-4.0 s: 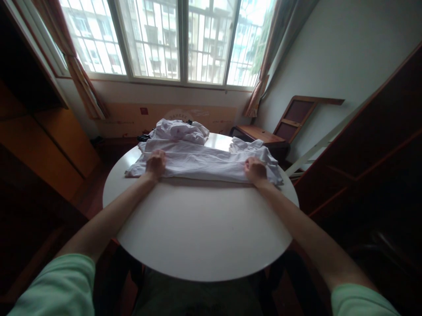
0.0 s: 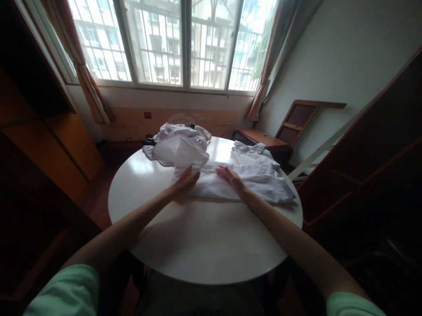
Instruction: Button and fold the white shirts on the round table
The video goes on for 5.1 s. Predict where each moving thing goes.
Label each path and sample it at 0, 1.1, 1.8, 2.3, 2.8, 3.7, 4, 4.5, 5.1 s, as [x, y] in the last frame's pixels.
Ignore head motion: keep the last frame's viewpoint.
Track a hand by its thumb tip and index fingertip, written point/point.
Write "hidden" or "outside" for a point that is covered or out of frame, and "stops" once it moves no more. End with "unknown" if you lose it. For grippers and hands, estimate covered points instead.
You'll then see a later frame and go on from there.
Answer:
white collared shirt: [221, 180] [221, 178] [220, 179] [221, 182] [221, 186] [221, 191] [223, 190] stops
right hand: [223, 167]/[215, 167] [221, 175]/[219, 168] [229, 175]/[225, 168] [230, 181]/[227, 174] [227, 186]/[223, 172] [229, 188]/[225, 179] [226, 181]/[227, 174] [184, 208]/[182, 208] [180, 211]/[172, 213]

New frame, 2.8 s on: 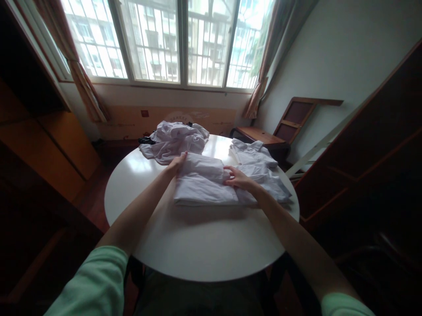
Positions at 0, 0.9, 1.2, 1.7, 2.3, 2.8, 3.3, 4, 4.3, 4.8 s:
left hand: [190, 152]/[189, 161] [189, 163]/[187, 166] [190, 164]/[187, 167] [189, 163]/[187, 166] [186, 159]/[185, 161] [191, 163]/[190, 164] [189, 163]/[190, 162] [190, 163]/[191, 163] [191, 162]/[193, 159] [206, 178]/[206, 177]
right hand: [225, 184]/[222, 170] [227, 186]/[224, 177] [224, 179]/[225, 171] [182, 206]/[180, 206] [178, 210]/[170, 212] [195, 185]/[195, 175] [212, 177]/[214, 181] [203, 179]/[196, 186] [208, 188]/[203, 188] [214, 178]/[214, 176]

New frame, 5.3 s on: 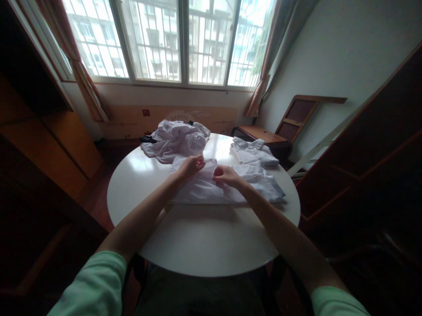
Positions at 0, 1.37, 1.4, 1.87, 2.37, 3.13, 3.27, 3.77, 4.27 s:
white collared shirt: [220, 187] [227, 183] [227, 183] [227, 183] [227, 183] [228, 185] [229, 186] [220, 179] [207, 189]
left hand: [203, 164]/[203, 164] [196, 169]/[193, 162] [195, 169]/[193, 162] [194, 169]/[194, 165] [227, 182]/[224, 177] [224, 182]/[221, 176] [225, 185]/[223, 177] [225, 195]/[224, 183] [215, 204]/[220, 197]
right hand: [214, 178]/[215, 177] [201, 179]/[201, 170] [200, 180]/[200, 172] [244, 176]/[246, 173] [254, 175]/[267, 176] unknown

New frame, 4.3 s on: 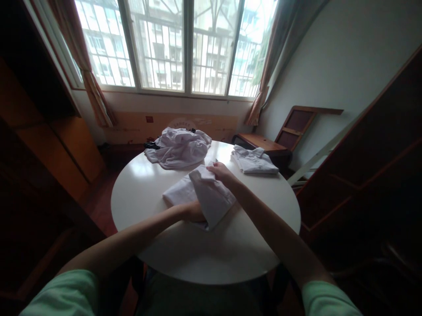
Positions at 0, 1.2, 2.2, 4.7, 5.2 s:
left hand: [216, 210]/[221, 204] [199, 176]/[201, 176] [188, 171]/[189, 174] [192, 172]/[189, 181] [200, 163]/[197, 171]
right hand: [205, 167]/[206, 169] [233, 179]/[235, 173] [226, 175]/[226, 176] [235, 188]/[240, 195] [241, 176]/[241, 186]

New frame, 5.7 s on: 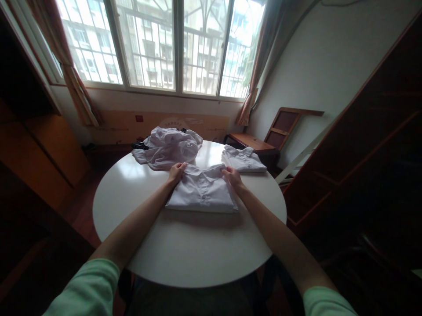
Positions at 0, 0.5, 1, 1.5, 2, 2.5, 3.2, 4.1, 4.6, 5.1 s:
white collared shirt: [203, 190] [203, 189] [204, 190] [208, 202] [205, 188] [207, 170] [210, 178] [210, 183] [207, 184] [207, 183]
left hand: [186, 164]/[185, 170] [184, 164]/[184, 170] [185, 167]/[188, 172] [194, 180]/[186, 182] [195, 167]/[192, 161] [195, 157]/[190, 151] [191, 158]/[191, 165] [192, 168]/[185, 170] [190, 172]/[188, 179] [191, 176]/[187, 181]
right hand: [220, 168]/[220, 171] [220, 170]/[227, 168] [224, 172]/[223, 176] [219, 170]/[224, 172] [220, 175]/[216, 169] [226, 166]/[228, 162] [230, 161]/[228, 168] [228, 170]/[233, 173] [224, 177]/[227, 183] [227, 183]/[236, 188]

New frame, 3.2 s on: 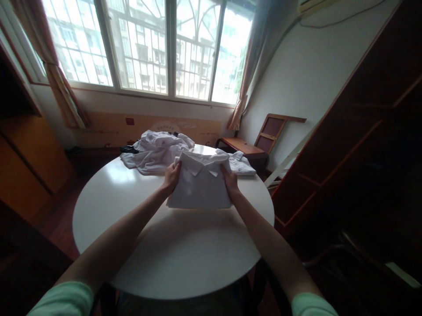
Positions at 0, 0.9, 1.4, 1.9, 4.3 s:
white collared shirt: [200, 182] [201, 187] [198, 187] [198, 187] [245, 145]
left hand: [182, 162]/[182, 169] [183, 172]/[175, 174] [181, 176]/[179, 184] [181, 180]/[178, 185] [200, 195]/[201, 198]
right hand: [221, 165]/[219, 171] [219, 174]/[224, 177] [215, 181]/[218, 187] [217, 187]/[227, 191] [245, 151]/[249, 150]

